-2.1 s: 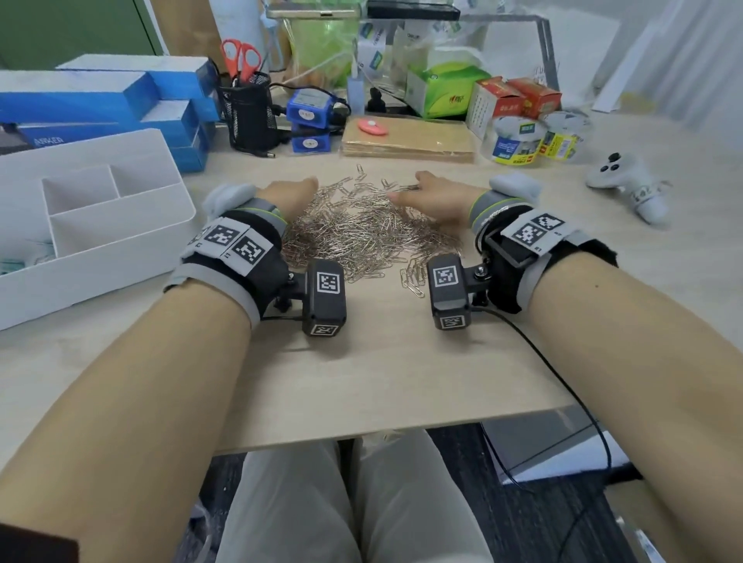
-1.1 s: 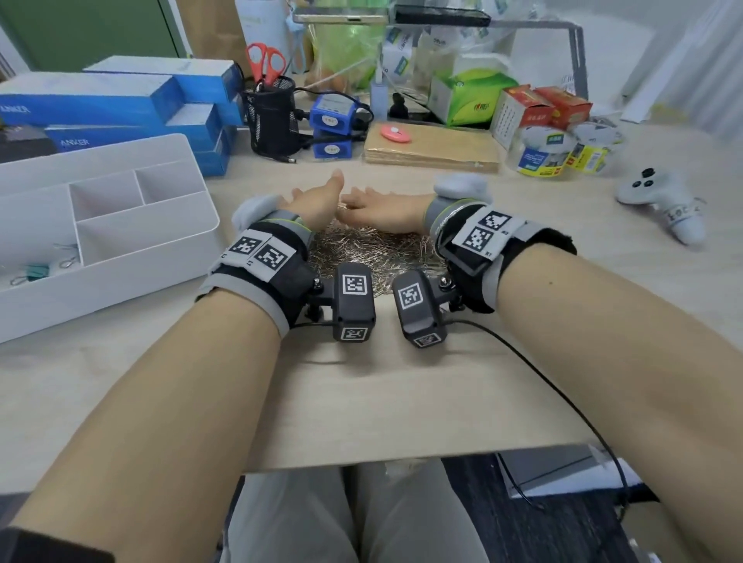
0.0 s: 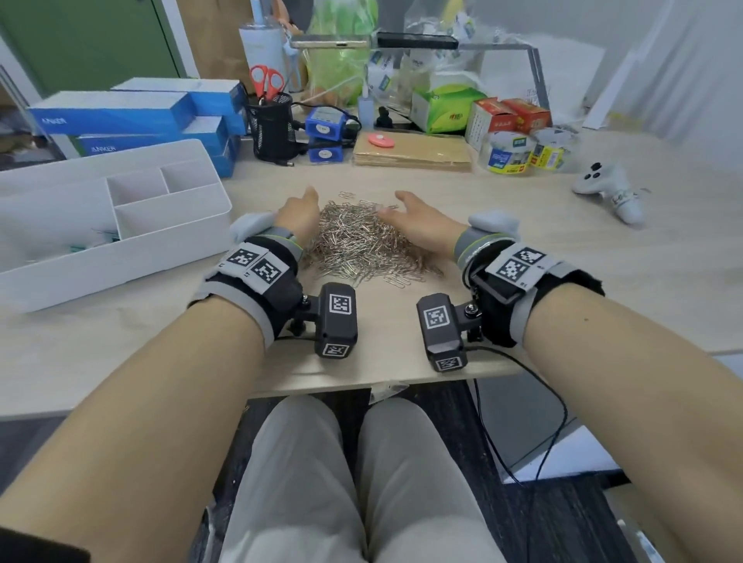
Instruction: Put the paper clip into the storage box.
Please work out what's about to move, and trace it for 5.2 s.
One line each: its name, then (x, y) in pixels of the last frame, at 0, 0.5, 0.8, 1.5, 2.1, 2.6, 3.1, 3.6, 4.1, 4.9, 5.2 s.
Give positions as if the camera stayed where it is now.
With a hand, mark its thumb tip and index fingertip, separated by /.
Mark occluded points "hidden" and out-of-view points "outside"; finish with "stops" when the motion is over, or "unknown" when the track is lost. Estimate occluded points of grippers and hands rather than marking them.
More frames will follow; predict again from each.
white compartment storage box: (104, 221) (104, 221) (104, 221) (104, 221) (104, 221) (104, 221) (104, 221) (154, 211) (189, 202) (197, 204) (197, 204)
pile of metal paper clips: (362, 241) (368, 241) (381, 240) (366, 241) (367, 249) (370, 257) (371, 259) (371, 259) (371, 259) (374, 266) (375, 271)
left hand: (308, 190)/(305, 216) (332, 166)/(323, 192) (358, 159)/(348, 186) (323, 161)/(329, 175) (346, 178)/(342, 209) (349, 183)/(350, 214) (268, 188)/(229, 172) (285, 206)/(282, 211) (317, 192)/(308, 175) (360, 256)/(345, 227) (359, 261)/(350, 228)
right hand: (376, 211)/(397, 197) (363, 209)/(375, 203) (380, 201)/(387, 199) (378, 199)/(382, 197) (352, 196)/(365, 193) (346, 223)/(342, 227) (355, 226)/(365, 211) (366, 233)/(387, 218) (363, 240)/(396, 220) (367, 263)/(375, 234) (363, 263)/(366, 236)

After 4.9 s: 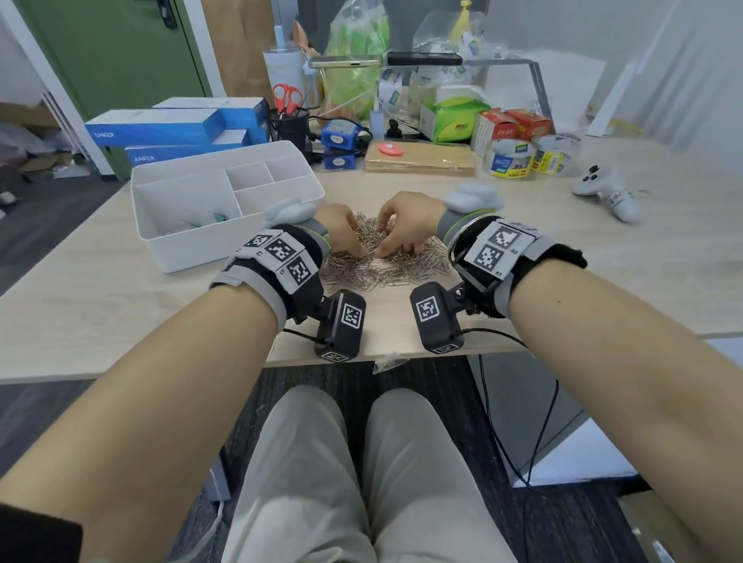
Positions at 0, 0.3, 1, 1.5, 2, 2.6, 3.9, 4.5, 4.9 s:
pile of metal paper clips: (381, 258) (381, 263) (360, 256) (360, 256) (360, 256) (360, 256) (381, 257) (383, 263) (359, 259)
bunch of metal paper clips: hidden (369, 234) (362, 212) (307, 148) (287, 194) hidden hidden hidden hidden
left hand: (368, 248)/(355, 223) (367, 253)/(359, 225) (362, 227)/(349, 210) (314, 163)/(309, 155) (283, 190)/(284, 181) (316, 199)/(317, 211) (379, 265)/(343, 234) (367, 251)/(357, 227) (366, 241)/(359, 221)
right hand: (375, 255)/(383, 230) (371, 255)/(374, 232) (367, 225)/(373, 206) (313, 164)/(323, 153) (297, 190)/(296, 186) (339, 214)/(341, 215) (373, 255)/(390, 218) (374, 249)/(373, 229) (371, 237)/(374, 223)

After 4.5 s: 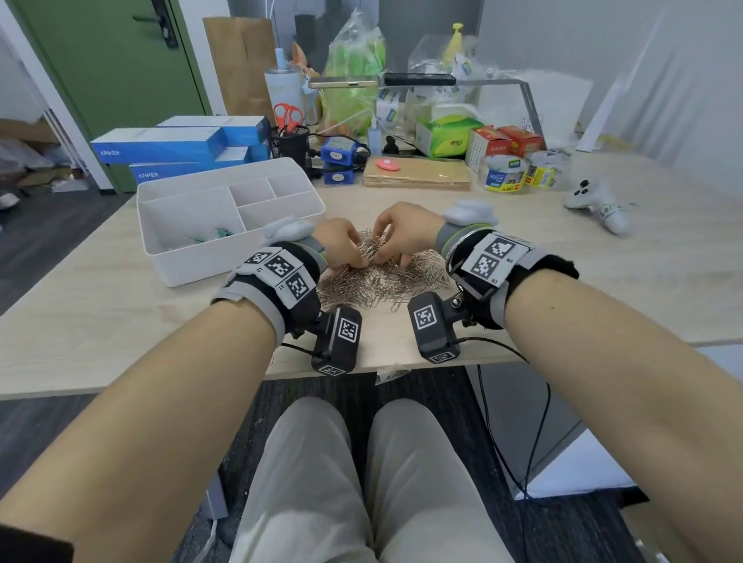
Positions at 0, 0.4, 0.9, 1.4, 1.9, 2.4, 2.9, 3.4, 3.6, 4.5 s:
pile of metal paper clips: (383, 276) (360, 273) (360, 273) (360, 273) (360, 273) (366, 282) (405, 278) (387, 278) (379, 273) (384, 283)
bunch of metal paper clips: (368, 246) (367, 238) (326, 196) (288, 195) hidden hidden hidden hidden hidden hidden
left hand: (367, 264)/(357, 240) (367, 254)/(359, 235) (326, 216)/(327, 206) (287, 197)/(285, 191) (292, 205)/(300, 207) (330, 258)/(312, 279) (405, 249)/(363, 258) (379, 266)/(336, 247) (365, 301)/(335, 257) (369, 269)/(362, 252)
right hand: (374, 262)/(372, 242) (371, 251)/(374, 237) (329, 207)/(333, 197) (287, 197)/(290, 190) (340, 205)/(329, 203) (350, 259)/(340, 255) (411, 257)/(422, 241) (394, 273)/(421, 239) (386, 293)/(416, 260) (382, 273)/(383, 249)

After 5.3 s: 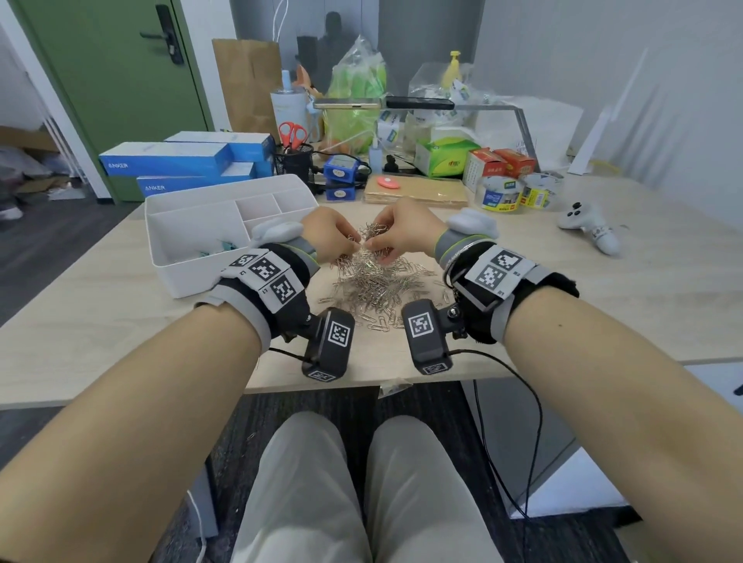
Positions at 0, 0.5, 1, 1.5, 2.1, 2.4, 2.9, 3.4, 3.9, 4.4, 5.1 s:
pile of metal paper clips: (381, 290) (381, 290) (381, 290) (381, 290) (361, 292) (389, 297) (400, 294) (393, 299) (390, 297) (398, 297) (391, 285)
bunch of metal paper clips: (368, 238) (299, 173) (290, 214) hidden hidden hidden hidden hidden hidden hidden hidden
left hand: (357, 245)/(359, 241) (291, 171)/(291, 167) (285, 205)/(289, 204) (295, 216)/(300, 225) (343, 274)/(315, 288) (358, 260)/(317, 283) (392, 246)/(358, 251) (375, 255)/(366, 264) (357, 289)/(349, 306) (363, 313)/(340, 303) (381, 300)/(381, 289)
right hand: (363, 250)/(378, 250) (299, 188)/(312, 182) (298, 214)/(292, 212) (338, 222)/(334, 219) (336, 253)/(344, 261) (363, 248)/(355, 255) (416, 262)/(429, 256) (375, 261)/(379, 271) (415, 310)/(436, 301) (413, 327)/(447, 304) (393, 303)/(399, 278)

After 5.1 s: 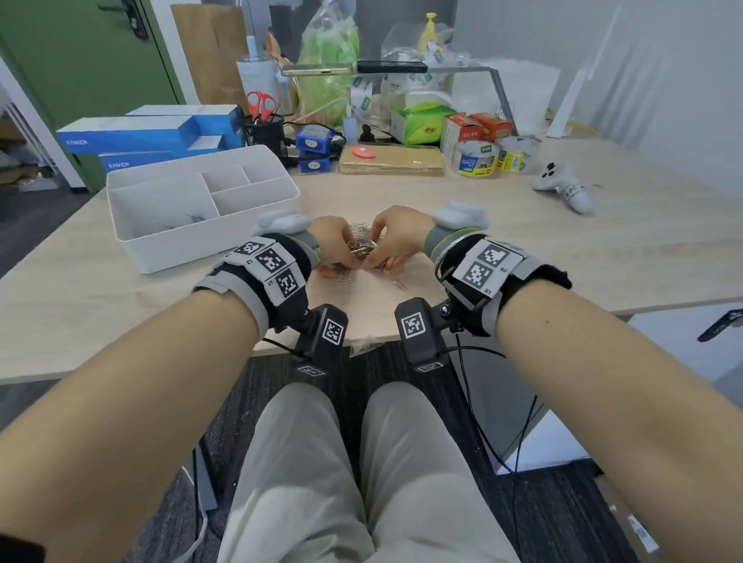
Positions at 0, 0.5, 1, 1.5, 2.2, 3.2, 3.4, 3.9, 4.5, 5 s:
bunch of metal paper clips: hidden (363, 236) (355, 220) (282, 161) (256, 203) hidden hidden hidden hidden hidden
left hand: (355, 266)/(353, 255) (360, 254)/(352, 251) (351, 237)/(345, 238) (279, 177)/(278, 179) (251, 195)/(256, 187) (323, 247)/(304, 249) (347, 258)/(347, 252) (326, 239)/(321, 234) (350, 273)/(326, 250) (360, 250)/(349, 242)
right hand: (366, 268)/(373, 244) (369, 253)/(373, 238) (359, 242)/(364, 225) (289, 178)/(292, 166) (275, 188)/(257, 184) (338, 229)/(334, 223) (352, 237)/(340, 237) (407, 234)/(409, 232) (360, 270)/(368, 229) (365, 254)/(367, 244)

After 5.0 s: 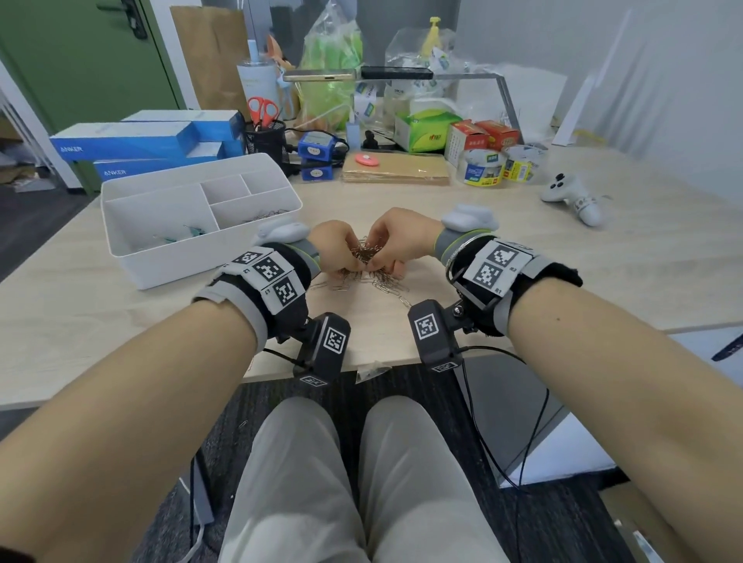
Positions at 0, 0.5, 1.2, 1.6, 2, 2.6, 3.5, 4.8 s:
pile of metal paper clips: (368, 265) (349, 267) (349, 267) (349, 267) (349, 267) (351, 273) (382, 293) (374, 280)
bunch of metal paper clips: (366, 251) (362, 238) (268, 170) (266, 204) hidden hidden hidden hidden
left hand: (365, 265)/(354, 256) (358, 249)/(354, 242) (270, 177)/(265, 175) (257, 199)/(262, 194) (261, 182)/(280, 180) (324, 254)/(316, 251) (349, 258)/(346, 246) (360, 271)/(362, 271)
right hand: (370, 269)/(372, 258) (366, 254)/(370, 248) (276, 186)/(276, 179) (271, 201)/(269, 194) (311, 183)/(302, 186) (331, 250)/(334, 238) (371, 268)/(367, 248) (370, 276)/(368, 264)

